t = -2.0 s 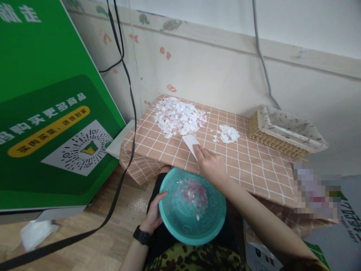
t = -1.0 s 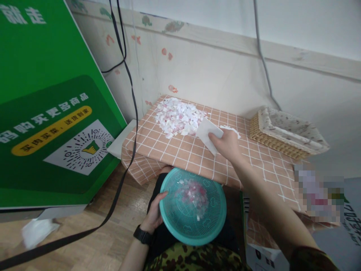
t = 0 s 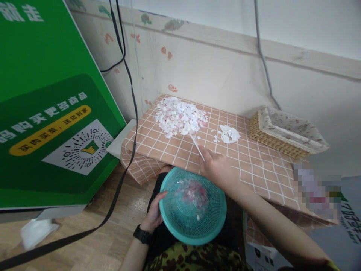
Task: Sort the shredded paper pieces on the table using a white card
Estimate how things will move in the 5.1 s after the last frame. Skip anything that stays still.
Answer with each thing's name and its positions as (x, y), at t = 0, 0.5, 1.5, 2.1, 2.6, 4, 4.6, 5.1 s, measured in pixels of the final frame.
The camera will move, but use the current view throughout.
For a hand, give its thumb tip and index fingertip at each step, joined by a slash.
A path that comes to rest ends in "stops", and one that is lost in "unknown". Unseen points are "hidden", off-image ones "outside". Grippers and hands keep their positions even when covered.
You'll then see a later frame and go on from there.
white card: (198, 148) (221, 138) (211, 137) (201, 138) (195, 139) (181, 135) (184, 137) (201, 142)
teal plastic colander basket: (193, 206) (193, 205) (193, 205) (185, 205) (174, 201) (169, 199) stops
small clump of white paper scraps: hidden hidden hidden hidden hidden hidden (170, 146) (185, 153)
left hand: (168, 193)/(171, 195) (168, 193)/(172, 194) (167, 193)/(173, 193) (160, 189)/(164, 191) (145, 185)/(149, 186) (139, 185)/(144, 185) stops
right hand: (203, 157)/(199, 147) (222, 145)/(221, 138) (213, 138)/(214, 143) (205, 139)/(207, 145) (198, 142)/(200, 147) (187, 136)/(183, 136) (190, 137)/(188, 138) (205, 143)/(201, 141)

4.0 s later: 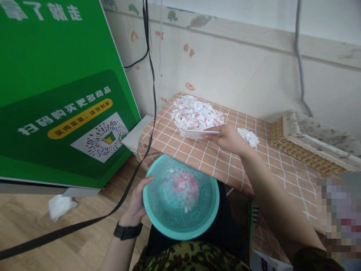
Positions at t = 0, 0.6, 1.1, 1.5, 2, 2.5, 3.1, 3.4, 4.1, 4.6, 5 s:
white card: (199, 135) (202, 136) (219, 143) (212, 168) (230, 164) (219, 154) (213, 157) (241, 145) (233, 150) (169, 157) (182, 146)
teal plastic colander basket: (181, 196) (180, 197) (180, 197) (186, 202) (188, 205) (189, 208) (188, 208) (186, 207) (178, 200) (174, 198) (175, 198)
small clump of white paper scraps: hidden (189, 144) (204, 153) (204, 153) (204, 153) (222, 148) (220, 147) hidden hidden hidden hidden
left hand: (153, 179)/(158, 179) (153, 179)/(156, 179) (154, 179)/(157, 180) (161, 181)/(164, 183) (163, 183)/(167, 185) (165, 184)/(168, 186) (165, 184)/(166, 185) (163, 185)/(164, 185) (154, 182)/(157, 182) (148, 180)/(152, 180) (148, 181)/(152, 180)
right hand: (205, 136)/(201, 135) (208, 137)/(205, 138) (224, 145)/(219, 143) (220, 176)/(211, 167) (232, 172)/(226, 159) (229, 166)/(222, 153) (225, 171)/(216, 158) (247, 153)/(244, 145) (236, 158)/(230, 147) (182, 167)/(173, 157) (191, 158)/(184, 145)

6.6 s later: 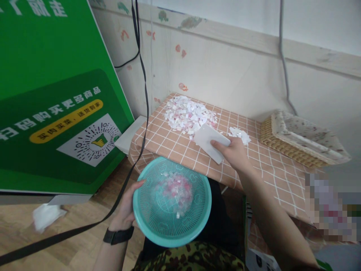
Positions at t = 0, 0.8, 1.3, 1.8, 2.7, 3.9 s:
white card: (211, 142) (211, 141) (205, 138) (200, 139) (211, 139) (211, 143)
right hand: (215, 142)/(220, 149) (212, 139)/(214, 140) (206, 136)/(208, 137) (203, 137)/(203, 138) (212, 136)/(211, 137) (218, 146)/(210, 145)

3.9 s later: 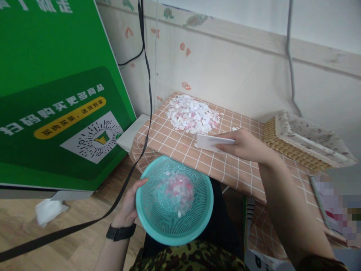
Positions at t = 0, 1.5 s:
white card: (214, 143) (220, 148)
right hand: (221, 146)/(213, 145) (224, 152)/(221, 143)

